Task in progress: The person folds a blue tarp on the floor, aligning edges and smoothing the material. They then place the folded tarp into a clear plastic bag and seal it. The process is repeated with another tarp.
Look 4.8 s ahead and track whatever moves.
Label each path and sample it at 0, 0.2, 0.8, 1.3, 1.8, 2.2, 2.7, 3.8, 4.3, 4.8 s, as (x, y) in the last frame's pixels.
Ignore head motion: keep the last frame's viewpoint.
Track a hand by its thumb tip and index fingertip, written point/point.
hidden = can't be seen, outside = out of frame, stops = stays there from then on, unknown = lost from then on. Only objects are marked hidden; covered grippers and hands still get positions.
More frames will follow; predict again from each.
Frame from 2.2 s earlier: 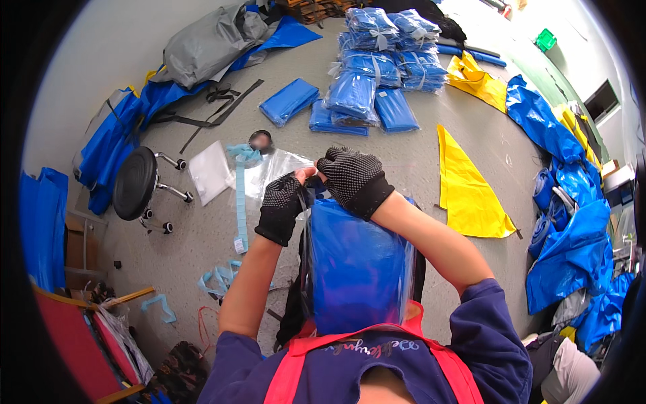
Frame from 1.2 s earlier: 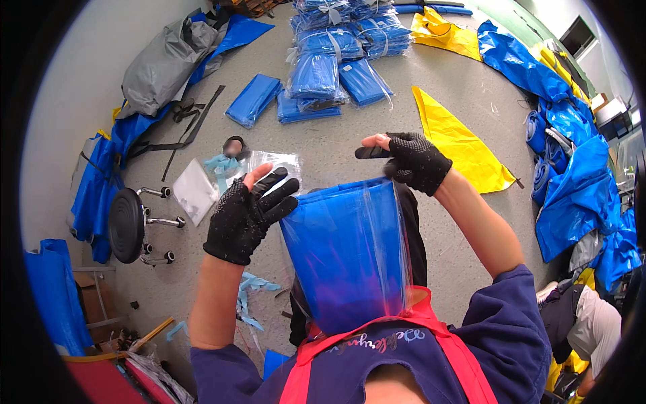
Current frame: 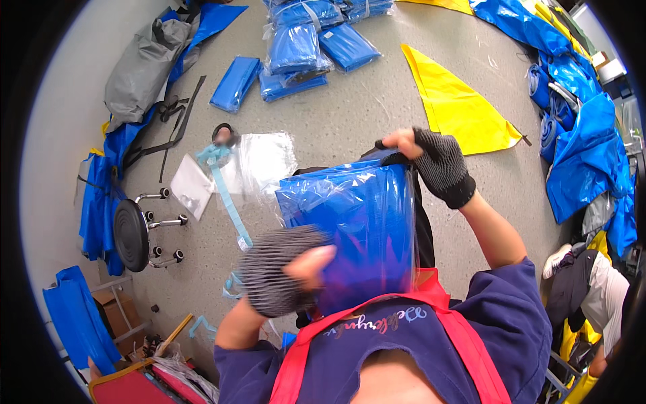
folded blue tarp in clear plastic bag: (353, 232) (353, 228) (355, 226) (362, 228) (361, 231) (357, 233) (354, 231) (359, 232) (299, 60) (316, 11)
left hand: (312, 251)/(321, 229) (372, 222)/(386, 191) (376, 224)/(391, 192) (377, 222)/(394, 193) (375, 199)/(369, 163) (361, 209)/(370, 183) (362, 214)/(361, 183) (344, 209)/(307, 175) (286, 52)/(291, 55) (432, 102)/(424, 106)
right hand: (401, 143)/(389, 143) (392, 106)/(379, 120) (426, 101)/(393, 55) (352, 129)/(353, 127) (361, 155)/(370, 145) (375, 189)/(379, 178) (385, 210)/(384, 184) (423, 183)/(415, 164) (513, 246)/(524, 232) (509, 238)/(510, 238)

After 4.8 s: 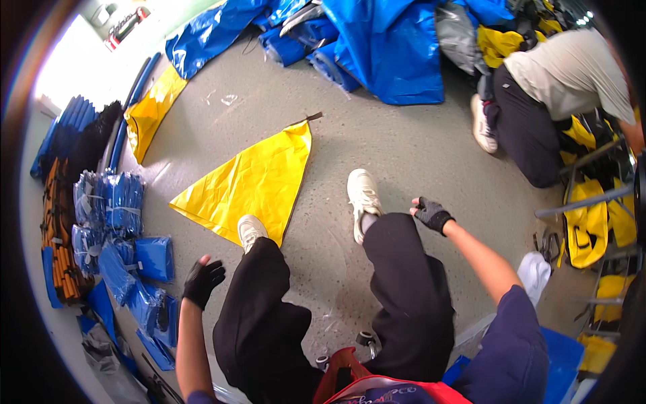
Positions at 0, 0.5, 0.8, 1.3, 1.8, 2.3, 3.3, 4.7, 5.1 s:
large blue and silver tarp: (389, 45) (389, 45) (347, 3) outside (184, 23) (167, 157) (241, 199) hidden (379, 401)
left hand: (203, 257)/(210, 257) (273, 221)/(265, 203) (238, 158)/(219, 132) (236, 191)/(243, 194) (344, 233)/(334, 219) (409, 238)/(400, 210) (259, 285)/(252, 271) unknown
right hand: (411, 210)/(414, 203) (368, 118)/(367, 107) (306, 66)/(311, 68) (460, 23)/(430, 27) (150, 223)/(133, 214) (332, 149)/(320, 129) (457, 142)/(457, 129) (571, 59)/(562, 47) (568, 226)/(565, 212)

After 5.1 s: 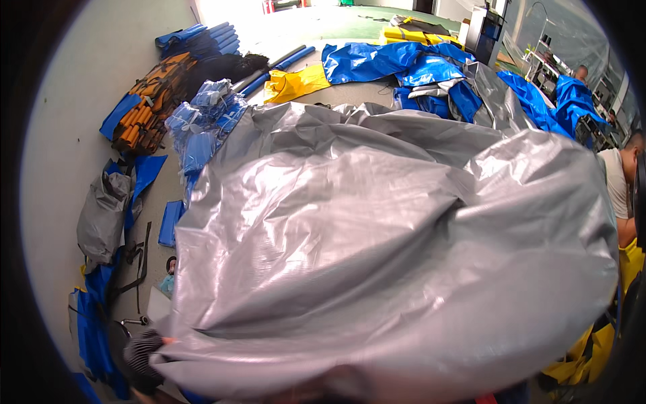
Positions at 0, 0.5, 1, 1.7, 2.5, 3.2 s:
large blue and silver tarp: (384, 247) (345, 159) (377, 132) (346, 171) (328, 185) (315, 189)
left hand: (199, 334)/(195, 322) (185, 212)/(178, 201) (283, 156)/(268, 137) (229, 214)/(236, 214) (236, 234)/(233, 224) (219, 221)/(220, 212)
right hand: (539, 272)/(540, 266) (534, 154)/(538, 146) (458, 152)/(474, 136) (452, 232)/(437, 237) (462, 226)/(457, 234) (460, 236)/(457, 244)

